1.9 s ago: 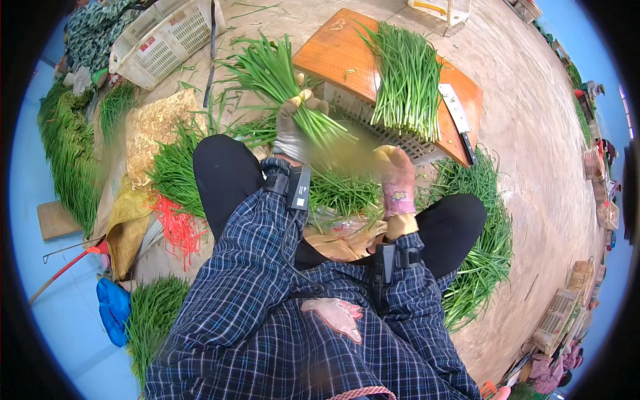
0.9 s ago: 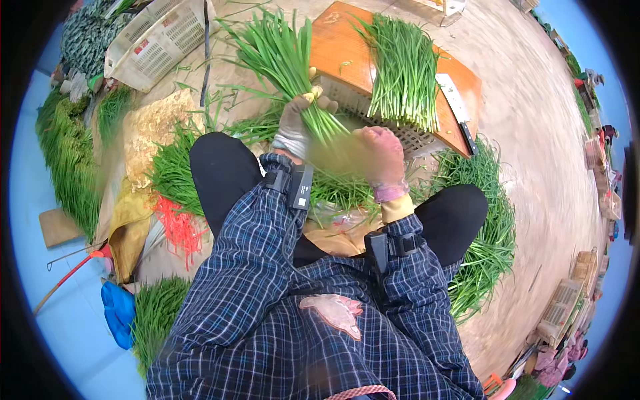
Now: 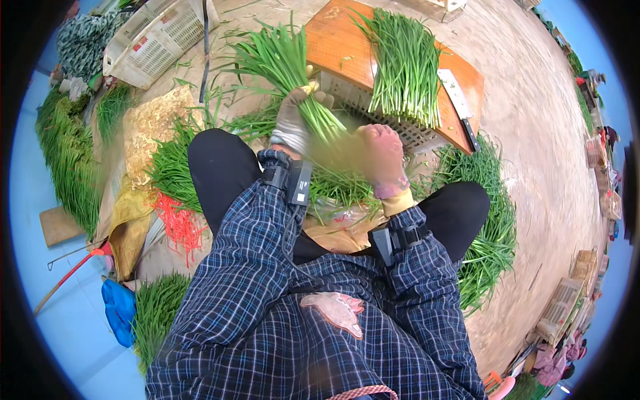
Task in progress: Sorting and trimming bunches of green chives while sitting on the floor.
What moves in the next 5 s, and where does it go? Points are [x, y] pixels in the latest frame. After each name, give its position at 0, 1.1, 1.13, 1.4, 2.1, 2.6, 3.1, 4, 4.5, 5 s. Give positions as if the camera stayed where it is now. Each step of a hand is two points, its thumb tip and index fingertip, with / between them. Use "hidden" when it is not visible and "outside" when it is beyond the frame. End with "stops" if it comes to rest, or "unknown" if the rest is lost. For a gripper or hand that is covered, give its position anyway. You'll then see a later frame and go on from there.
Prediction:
bunch of green chives: [294, 82] [289, 80] [288, 80] [279, 80] [292, 76] [297, 78] [292, 78] [317, 48] [398, 56] [401, 56]
left hand: [306, 88]/[311, 72] [301, 90]/[307, 72] [299, 90]/[307, 73] [291, 88]/[300, 78] [308, 92]/[311, 63] [315, 94]/[320, 65] [306, 91]/[308, 61] [343, 71]/[328, 60] [405, 74]/[388, 50] [405, 62]/[382, 44]
right hand: [358, 134]/[361, 130] [347, 135]/[354, 130] [348, 135]/[355, 131] [364, 144]/[365, 142] [357, 143]/[359, 135] [348, 145]/[352, 137] [366, 155]/[366, 147] [340, 113]/[364, 87] [412, 91]/[421, 89] [431, 91]/[441, 91]

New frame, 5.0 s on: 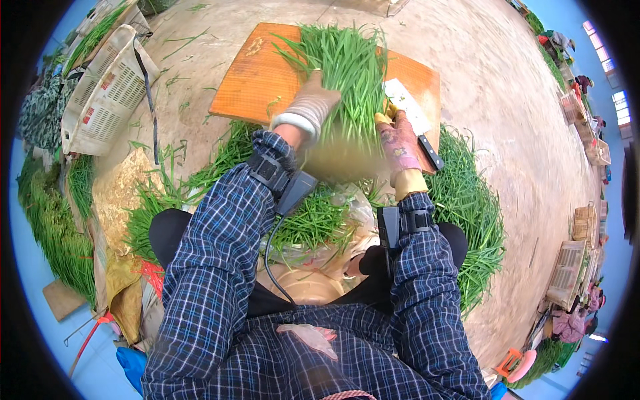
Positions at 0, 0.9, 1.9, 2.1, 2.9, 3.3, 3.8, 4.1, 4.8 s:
bunch of green chives: hidden hidden hidden hidden hidden [173, 208] [137, 185] [166, 129] [185, 59]
left hand: [339, 90]/[313, 71] [361, 100]/[336, 77] [198, 256]/[184, 276] [196, 251]/[184, 267] [197, 238]/[194, 239] [199, 237]/[194, 230] [196, 234]/[196, 234] [217, 201]/[215, 185] [186, 101]/[206, 78]
right hand: [377, 113]/[391, 107] [366, 107]/[361, 104] [208, 231]/[207, 219] [215, 248]/[208, 228] [203, 231]/[198, 225] [210, 225]/[203, 220] [160, 187]/[165, 185] [194, 164]/[189, 139] [238, 162]/[243, 120]

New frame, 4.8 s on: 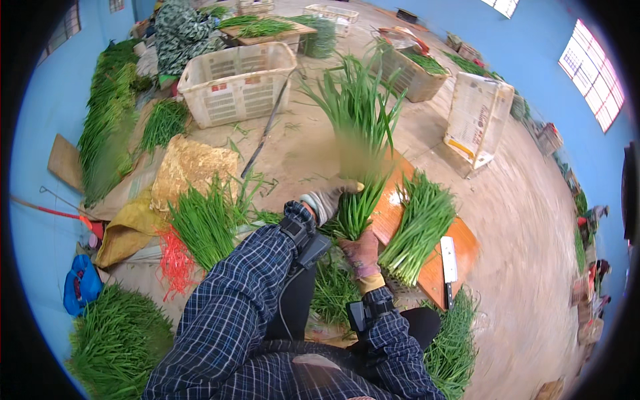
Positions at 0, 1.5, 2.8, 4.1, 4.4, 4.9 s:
bunch of green chives: [362, 150] [383, 217] [377, 218] [374, 219] [385, 215] [399, 220]
left hand: [359, 184]/[371, 177] [364, 265]/[374, 249] [379, 262]/[385, 243] [377, 266]/[385, 245] [373, 261]/[378, 246] [373, 270]/[376, 248]
right hand: [340, 236]/[361, 213] [478, 192]/[474, 187] [393, 228]/[393, 226] [401, 241]/[400, 242] [408, 244]/[403, 244] [442, 191]/[439, 192]

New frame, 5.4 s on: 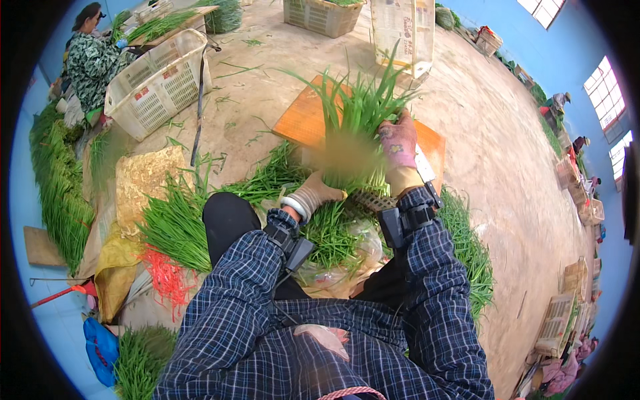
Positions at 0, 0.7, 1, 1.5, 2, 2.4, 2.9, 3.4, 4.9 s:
bunch of green chives: [355, 135] [370, 127] [375, 126] [375, 134] [362, 130] [341, 124] [341, 126] [358, 131] [361, 152]
left hand: [351, 193]/[347, 172] [351, 197]/[343, 172] [353, 197]/[343, 168] [354, 197]/[349, 174] [355, 190]/[350, 171] [351, 184]/[342, 167] [351, 189]/[349, 170] [347, 197]/[353, 174] [346, 205]/[350, 186]
right hand: [386, 117]/[395, 110] [387, 107]/[393, 93] [394, 103]/[401, 91] [388, 128]/[378, 124] [376, 142]/[375, 137] [378, 124]/[379, 120] [360, 134]/[354, 139] [369, 164]/[365, 178] [413, 107]/[409, 105]

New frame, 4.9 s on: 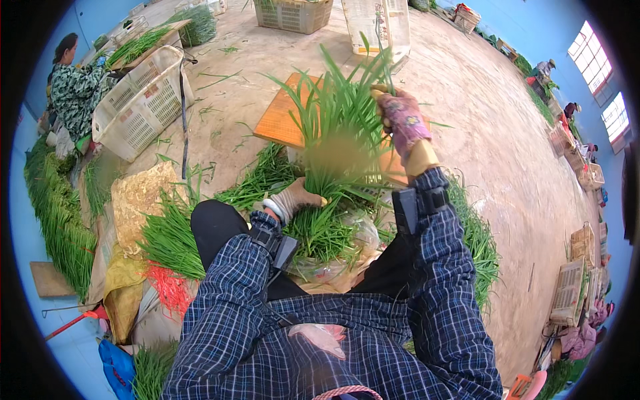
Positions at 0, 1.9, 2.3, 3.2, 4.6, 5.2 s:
bunch of green chives: [335, 145] [291, 165] [294, 160] [254, 150] [251, 150] [280, 158]
left hand: [327, 199]/[329, 180] [288, 166]/[303, 164] [297, 165]/[310, 163] [254, 136]/[261, 135] [247, 134]/[252, 133] [265, 140]/[296, 133]
right hand: [377, 91]/[374, 89] [469, 232]/[470, 227] [328, 206]/[330, 197] [382, 191]/[380, 191] [355, 209]/[369, 186] [309, 179]/[298, 182]

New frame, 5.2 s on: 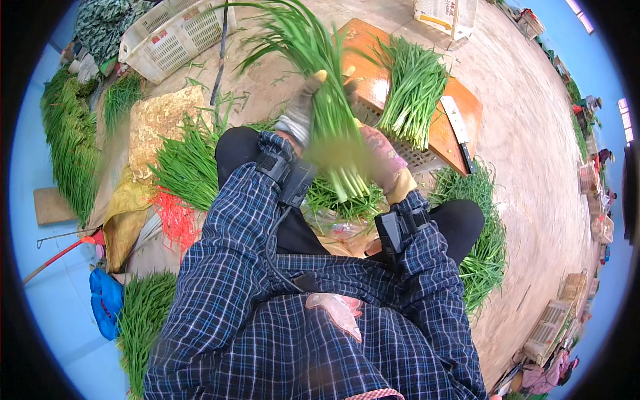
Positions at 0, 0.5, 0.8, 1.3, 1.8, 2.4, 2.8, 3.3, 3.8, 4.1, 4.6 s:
bunch of green chives: [326, 95] [327, 98] [307, 91] [310, 90] [302, 92] [305, 84] [294, 84] [291, 85] [285, 82] [294, 86] [298, 87]
left hand: [316, 70]/[350, 72] [317, 71]/[338, 68] [324, 82]/[321, 83] [310, 70]/[312, 75] [295, 66]/[293, 72] [291, 63]/[290, 67] [292, 65]/[286, 75] [290, 63]/[282, 79] [282, 61]/[269, 77] [294, 67]/[281, 82] [301, 64]/[293, 77]
right hand: [353, 125]/[339, 126] [357, 135]/[354, 126] [359, 141]/[367, 119] [380, 125]/[380, 117] [401, 150]/[396, 147] [379, 117]/[381, 113] [358, 133]/[368, 123] [355, 130]/[362, 128] [380, 175]/[385, 164] [358, 109]/[350, 113] [363, 128]/[374, 108]

